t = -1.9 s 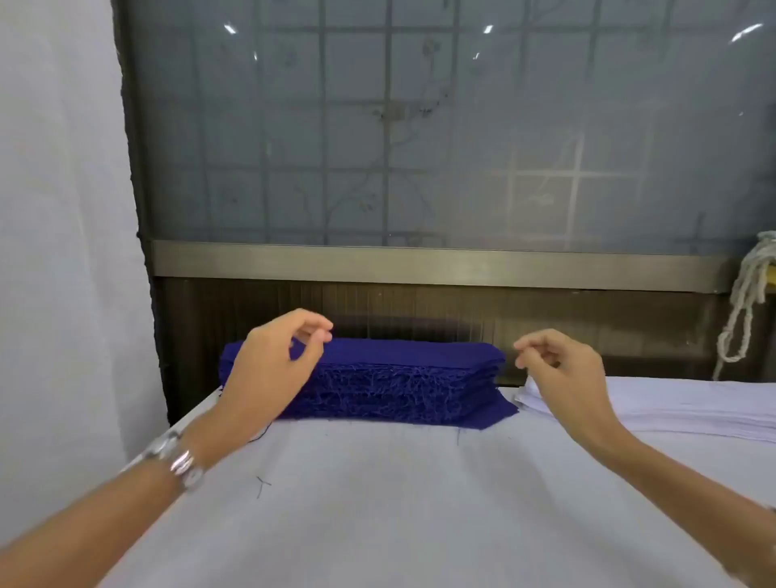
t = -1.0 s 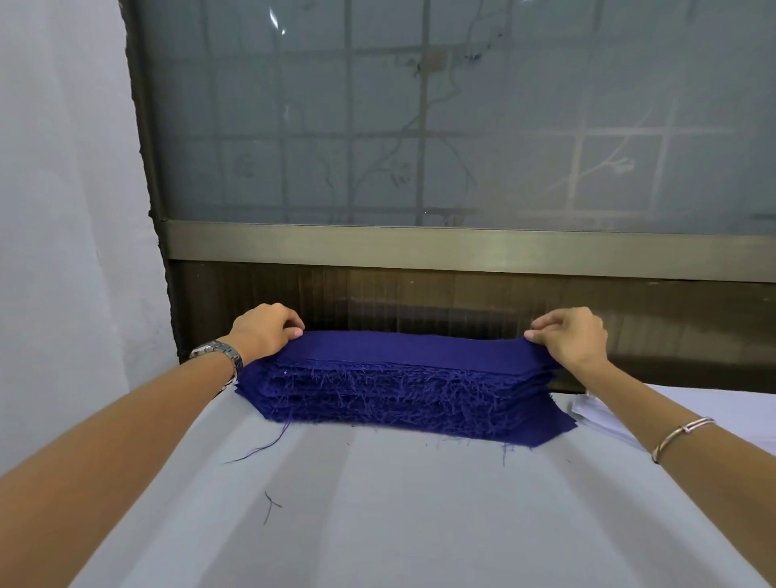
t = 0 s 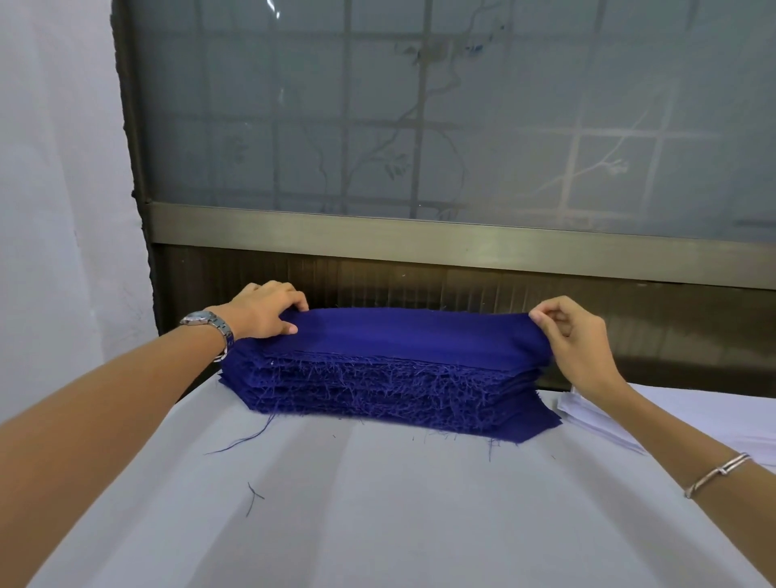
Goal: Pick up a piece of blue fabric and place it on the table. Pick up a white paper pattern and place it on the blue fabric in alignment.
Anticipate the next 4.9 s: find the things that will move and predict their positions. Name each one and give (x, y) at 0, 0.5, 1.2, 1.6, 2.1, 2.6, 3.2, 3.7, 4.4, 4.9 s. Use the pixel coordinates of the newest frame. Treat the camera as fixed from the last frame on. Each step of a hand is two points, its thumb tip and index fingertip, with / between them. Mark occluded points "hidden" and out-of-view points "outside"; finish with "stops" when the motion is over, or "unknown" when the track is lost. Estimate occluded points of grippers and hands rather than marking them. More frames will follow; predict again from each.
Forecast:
blue fabric piece: (394, 337) (414, 308) (563, 508) (579, 569) (572, 582) (570, 584) outside stops
white paper pattern: (709, 407) (709, 407) (709, 407) (709, 407) (709, 407) (709, 407) (709, 407) (751, 413) (735, 413) (749, 409)
left hand: (295, 324)/(306, 309) (291, 271)/(280, 260) (370, 419)/(358, 428) (395, 493)/(374, 498) (377, 514)/(317, 485) (394, 488)/(341, 461) (636, 385)/(635, 392) (623, 372)/(605, 389) (631, 385)/(613, 384) (631, 386)/(620, 374)
right hand: (535, 317)/(532, 313) (563, 291)/(558, 291) outside outside outside outside outside outside outside outside

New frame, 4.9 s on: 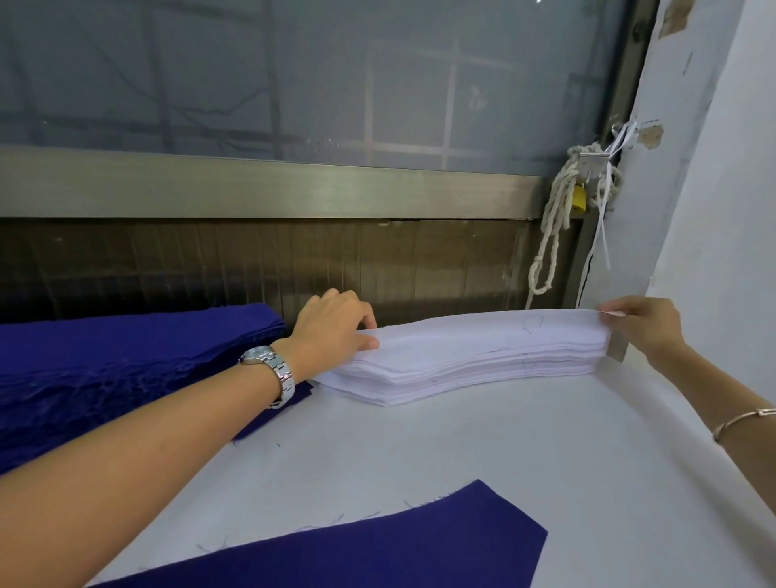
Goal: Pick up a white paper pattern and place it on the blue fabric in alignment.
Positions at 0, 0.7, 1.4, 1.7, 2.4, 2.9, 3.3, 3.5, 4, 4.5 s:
white paper pattern: (479, 333) (448, 319) (294, 491) (282, 548) (292, 549) (298, 545) (294, 543) (292, 543) (319, 562) (319, 562)
left hand: (380, 334)/(373, 324) (300, 300)/(300, 312) outside outside outside outside outside outside outside (282, 390)/(321, 384)
right hand: (604, 316)/(602, 310) (597, 306)/(599, 311) (513, 464)/(551, 459) (496, 516)/(540, 507) (492, 533)/(534, 511) (491, 542)/(518, 517) (497, 527)/(503, 493) (492, 524)/(487, 508) (500, 482)/(484, 491) (550, 322)/(554, 330)

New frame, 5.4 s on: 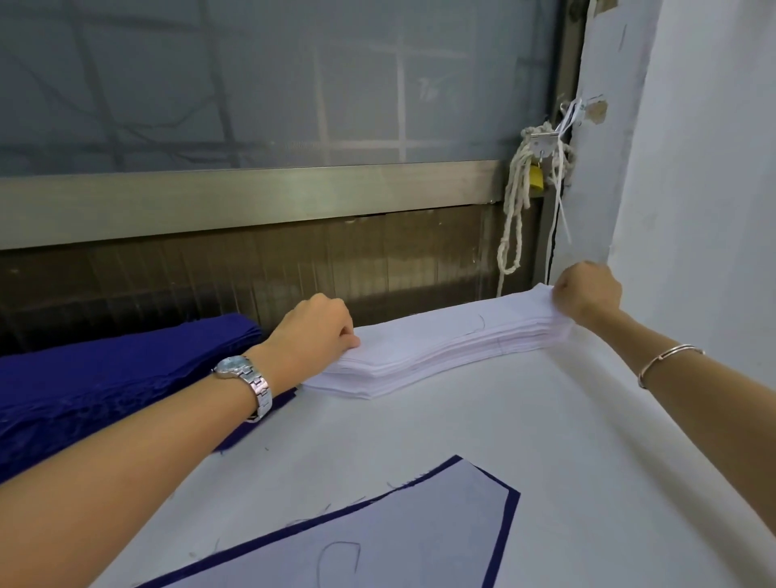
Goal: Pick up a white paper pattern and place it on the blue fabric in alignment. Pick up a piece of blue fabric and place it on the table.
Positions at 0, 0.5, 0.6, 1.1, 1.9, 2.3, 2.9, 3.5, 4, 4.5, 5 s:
white paper pattern: (449, 327) (449, 319) (455, 319) (440, 307) (230, 476) outside outside outside outside outside outside
left hand: (357, 332)/(347, 344) (354, 338)/(351, 313) (354, 337)/(352, 318) (335, 300)/(326, 310) outside outside outside outside outside outside outside
right hand: (572, 286)/(569, 290) (575, 285)/(569, 284) (573, 287)/(572, 281) (573, 278)/(574, 275) (491, 378)/(503, 386) (479, 464)/(508, 454) (484, 494)/(496, 476) (487, 488)/(488, 468) (483, 492)/(496, 453) (487, 491)/(464, 443) (381, 359)/(368, 374)

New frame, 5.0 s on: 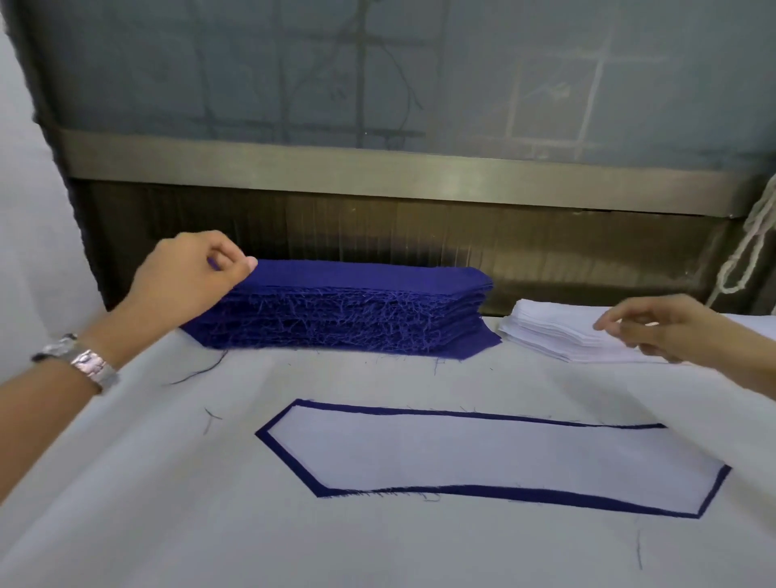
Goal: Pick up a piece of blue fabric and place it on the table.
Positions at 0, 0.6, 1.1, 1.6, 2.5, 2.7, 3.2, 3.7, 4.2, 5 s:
blue fabric piece: (339, 275) (345, 276) (346, 277) (348, 262) (467, 315) (489, 387) (485, 454) stops
left hand: (255, 258)/(244, 267) (278, 271)/(277, 269) (278, 272)/(276, 269) (277, 276)/(277, 239) (287, 291)/(299, 281) (300, 356)/(304, 358) (306, 416)/(290, 433) (309, 422)/(296, 436) (312, 425)/(292, 440) (299, 423)/(278, 414)
right hand: (608, 328)/(597, 335) (469, 268)/(471, 272) (468, 270)/(471, 264) (485, 244)/(484, 239) (659, 305)/(662, 299) (696, 383)/(705, 377) (679, 431)/(681, 436) (688, 435)/(683, 440) (687, 443)/(683, 442) (686, 443)/(689, 439)

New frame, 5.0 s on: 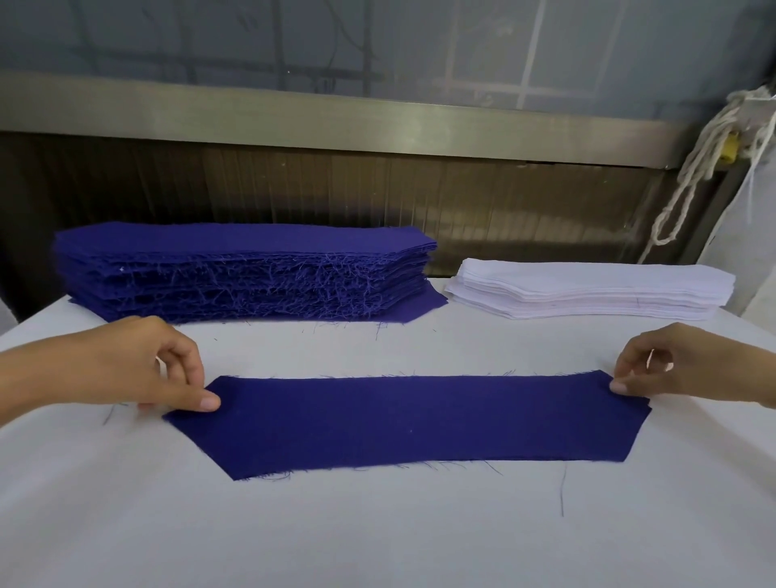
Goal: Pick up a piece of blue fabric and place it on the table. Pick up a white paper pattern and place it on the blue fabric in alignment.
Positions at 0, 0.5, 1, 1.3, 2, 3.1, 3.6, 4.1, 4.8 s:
blue fabric piece: (412, 419) (417, 419) (412, 415) (432, 400) (628, 354) (633, 355) (527, 356) stops
blue fabric piece: (246, 239) (246, 239) (246, 239) (246, 239) (246, 239) (246, 239) (246, 239) (246, 239) (283, 243)
left hand: (215, 402)/(199, 394) (223, 410)/(183, 420) (224, 399)/(209, 416) (233, 391)/(224, 408) (472, 345)/(460, 354) (484, 336)/(461, 359) (465, 315)/(429, 336) (302, 212)/(292, 220) (155, 231)/(160, 230)
right hand: (614, 391)/(618, 386) (609, 394)/(621, 400) (605, 383)/(620, 401) (643, 369)/(655, 380) outside outside outside (556, 253)/(551, 256) (406, 225)/(417, 243)

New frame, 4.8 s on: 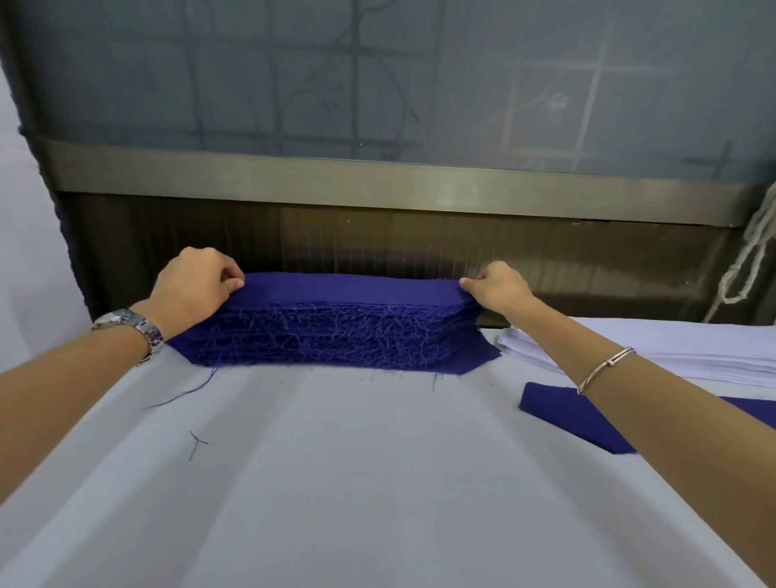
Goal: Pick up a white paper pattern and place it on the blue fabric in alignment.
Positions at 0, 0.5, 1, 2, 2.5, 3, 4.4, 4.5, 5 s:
blue fabric piece: (339, 290) (339, 290) (344, 280) (450, 384) (471, 500) (465, 500) (526, 496) stops
left hand: (238, 280)/(241, 278) (251, 277)/(247, 270) (248, 279)/(257, 254) (267, 331)/(284, 329) (304, 456)/(275, 470) (295, 461)/(234, 444) (547, 307)/(534, 320) (544, 310)/(532, 323) (550, 315)/(541, 316)
right hand: (461, 277)/(470, 295) (469, 273)/(469, 271) (486, 265)/(483, 260) (675, 392)/(680, 390) (699, 492)/(708, 492) (694, 487)/(700, 485) outside outside outside

